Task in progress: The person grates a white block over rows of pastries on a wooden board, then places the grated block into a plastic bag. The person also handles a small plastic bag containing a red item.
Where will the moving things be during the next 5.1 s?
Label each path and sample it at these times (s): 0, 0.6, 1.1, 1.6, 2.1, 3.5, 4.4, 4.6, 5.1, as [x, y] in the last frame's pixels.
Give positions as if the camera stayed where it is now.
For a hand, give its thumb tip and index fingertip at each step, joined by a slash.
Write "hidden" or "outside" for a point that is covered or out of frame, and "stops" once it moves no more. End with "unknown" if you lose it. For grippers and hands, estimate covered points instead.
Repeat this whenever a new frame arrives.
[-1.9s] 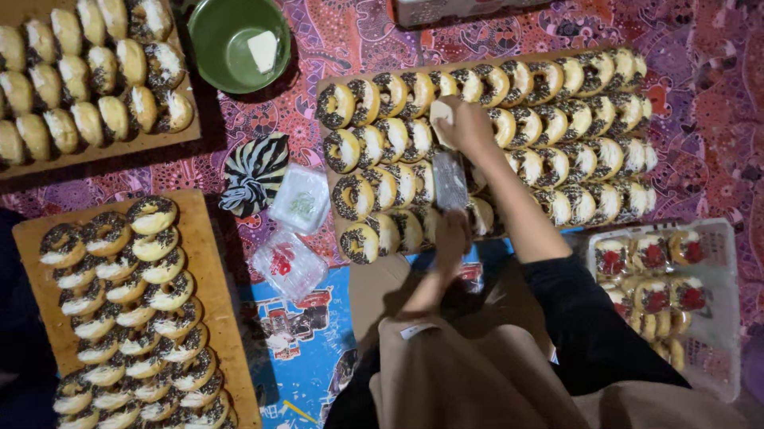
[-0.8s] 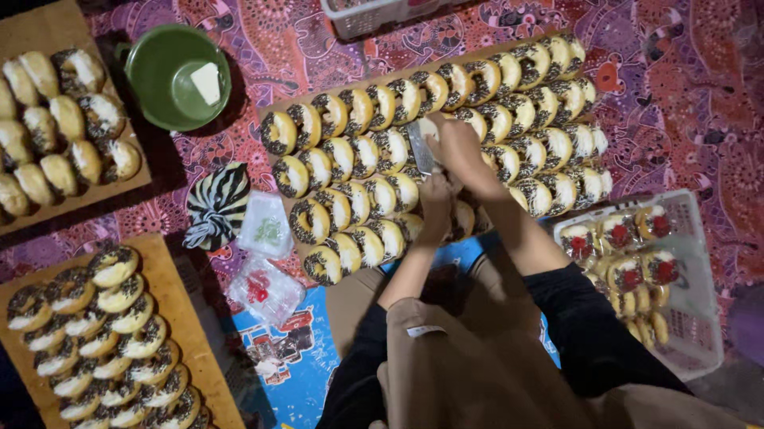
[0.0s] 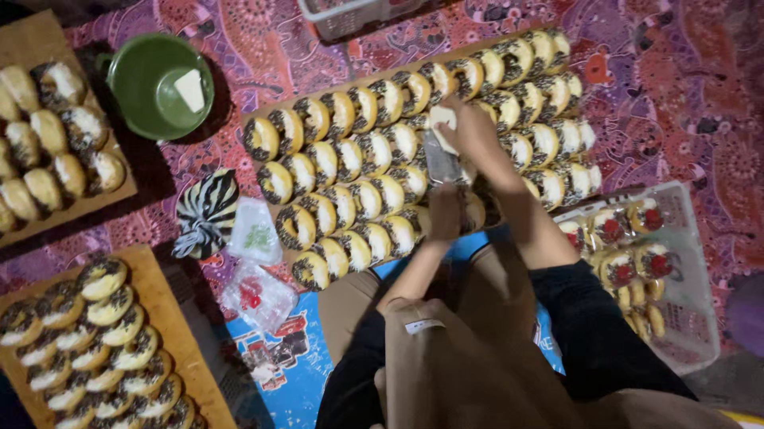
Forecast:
metal hand grater: [442, 158] [444, 177] [464, 154] [450, 137] [456, 139] [495, 161] [526, 142] [520, 117] [535, 150]
white cheese block: [443, 125] [433, 122] [499, 125] [461, 123] [459, 124] [506, 111] [539, 102] [540, 101] [552, 92]
left hand: [460, 180]/[462, 190] [451, 198]/[459, 217] [467, 180]/[474, 200] [462, 159]/[476, 175] [474, 160]/[483, 170] [501, 183]/[508, 190] [531, 166]/[538, 177] [531, 139]/[542, 149] [538, 176]/[546, 191]
right hand: [434, 124]/[436, 99] [424, 115]/[426, 93] [503, 109]/[499, 104] [458, 129]/[463, 110] [455, 129]/[461, 107] [498, 107]/[502, 90] [537, 95]/[540, 81] [534, 97]/[538, 80] [541, 84]/[546, 66]

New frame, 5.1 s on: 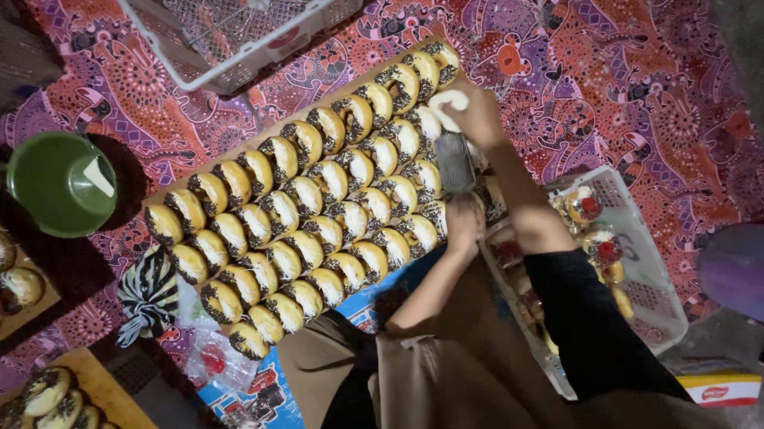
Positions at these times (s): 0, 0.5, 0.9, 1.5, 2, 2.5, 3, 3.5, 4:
metal hand grater: [455, 162] [452, 126] [483, 142] [481, 137] [302, 251] [148, 378] [191, 217] [204, 206] [107, 276]
white cheese block: [448, 108] [452, 104] [491, 84] [475, 91] [453, 115] [172, 293] [215, 194] [201, 195] [187, 262]
left hand: [464, 188]/[474, 202] [467, 143]/[484, 156] [488, 165]/[501, 181] [497, 150]/[512, 172] [311, 291]/[326, 306] [188, 381]/[204, 381] [217, 236]/[226, 235] [226, 214]/[236, 206] [167, 278]/[173, 282]
right hand: [434, 103]/[435, 84] [439, 98]/[451, 87] [472, 74]/[479, 57] [459, 80]/[466, 66] [449, 96]/[443, 89] [176, 287]/[160, 282] [206, 186]/[206, 179] [201, 205]/[193, 190] [179, 242]/[179, 243]

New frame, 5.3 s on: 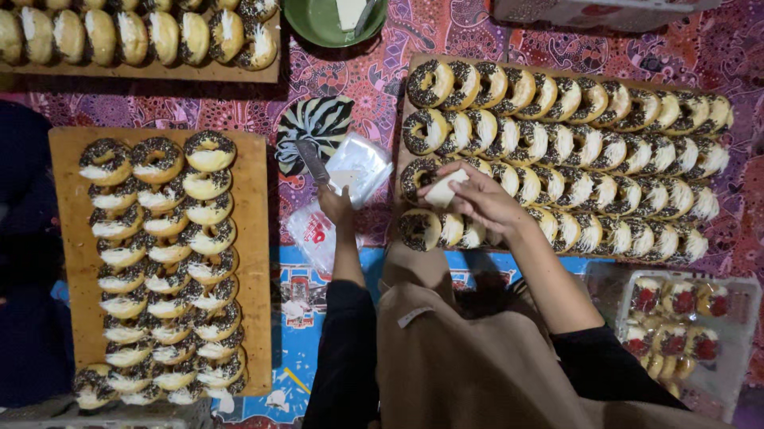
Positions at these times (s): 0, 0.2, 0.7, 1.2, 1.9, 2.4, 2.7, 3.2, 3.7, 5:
metal hand grater: [313, 161] [308, 168] [451, 190] [456, 180] [441, 102] [359, 129] [317, 147] [327, 125] [430, 96] [452, 111]
white cheese block: [445, 188] [451, 191] [471, 197] [476, 176] [452, 83] [434, 101] [388, 137] [494, 123] [459, 84] [463, 73]
small white cheese piece: hidden hidden hidden hidden hidden hidden [372, 162] [351, 162] hidden hidden
left hand: [349, 172]/[327, 171] [354, 180]/[339, 181] [467, 237]/[455, 240] [474, 223]/[463, 226] [446, 124]/[454, 139] [382, 154]/[397, 160] [384, 166]/[360, 164] [358, 154]/[341, 152] [426, 129]/[434, 137] [463, 142]/[468, 152]
right hand: [451, 185]/[439, 173] [454, 196]/[449, 179] [467, 193]/[474, 189] [465, 183]/[483, 168] [443, 74]/[467, 55] [430, 83]/[418, 92] [395, 129]/[359, 142] [504, 125]/[482, 124] [458, 93]/[467, 84] [456, 72]/[460, 60]

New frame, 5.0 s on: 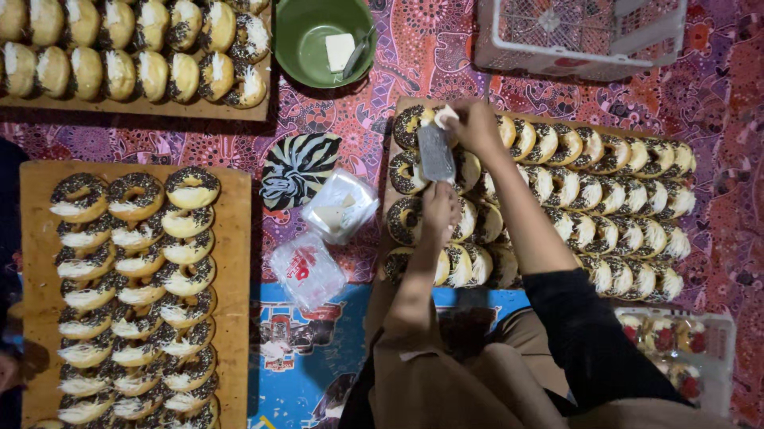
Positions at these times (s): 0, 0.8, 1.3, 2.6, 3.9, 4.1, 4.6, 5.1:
metal hand grater: [436, 153] [434, 151] [452, 150] [444, 141] [467, 159] [471, 156] [468, 153] [490, 150]
white cheese block: [445, 118] [429, 115] [462, 119] [455, 123] [468, 121] [473, 119] [464, 132] [497, 136]
left hand: [446, 182]/[451, 192] [445, 175]/[449, 190] [463, 176]/[465, 184] [454, 165]/[461, 176] [472, 187]/[476, 199] [475, 181]/[479, 193] [475, 172]/[479, 182] [493, 175]/[496, 187]
right hand: [439, 117]/[442, 106] [425, 107]/[425, 97] [459, 123]/[462, 107] [459, 132]/[451, 121] [465, 119]/[468, 109] [476, 122]/[473, 112] [470, 127]/[463, 120] [504, 138]/[496, 126]

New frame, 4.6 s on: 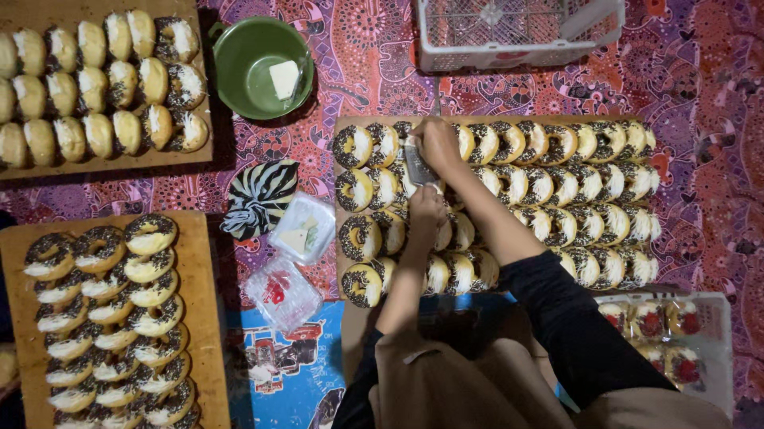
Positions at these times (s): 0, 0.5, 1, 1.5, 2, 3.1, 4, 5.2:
metal hand grater: [419, 161] [439, 155] [441, 173] [436, 155] [450, 165] [456, 152] [456, 156] [475, 160]
white cheese block: [412, 141] [445, 140] [436, 134] [444, 135] [453, 135] hidden hidden hidden
left hand: [430, 178]/[434, 188] [447, 179]/[451, 191] [447, 200]/[452, 216] [445, 182]/[451, 195] [453, 194]/[455, 208] [462, 177]/[467, 191] [461, 186]/[464, 200] [478, 193]/[477, 203]
right hand: [417, 135]/[409, 129] [452, 141]/[441, 131] [434, 128]/[432, 121] [443, 149]/[435, 141] [450, 131]/[443, 123] [460, 143]/[457, 138] [461, 139]/[453, 135] [486, 149]/[474, 141]

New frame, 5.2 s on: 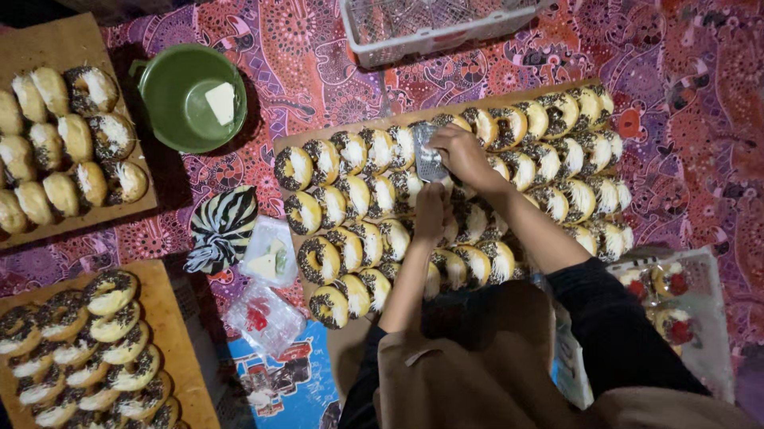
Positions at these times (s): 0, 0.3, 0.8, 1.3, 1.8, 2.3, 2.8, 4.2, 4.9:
metal hand grater: [430, 153] [428, 151] [432, 150] [435, 150] [434, 153] [432, 152] [437, 157] hidden [235, 329]
small white cheese piece: hidden hidden hidden hidden hidden hidden hidden [278, 249] [327, 253]
left hand: [439, 186]/[440, 197] [436, 187]/[437, 199] [437, 180]/[443, 192] [440, 182]/[445, 195] [439, 182]/[445, 195] [437, 183]/[442, 196] [441, 188]/[445, 200] outside [259, 355]/[272, 356]
right hand: [439, 139]/[424, 133] [446, 148]/[426, 139] [438, 133]/[422, 125] [445, 135]/[424, 131] [436, 125]/[422, 121] [449, 143]/[422, 138] [443, 134]/[425, 132] [279, 265]/[278, 254] [326, 264]/[317, 249]

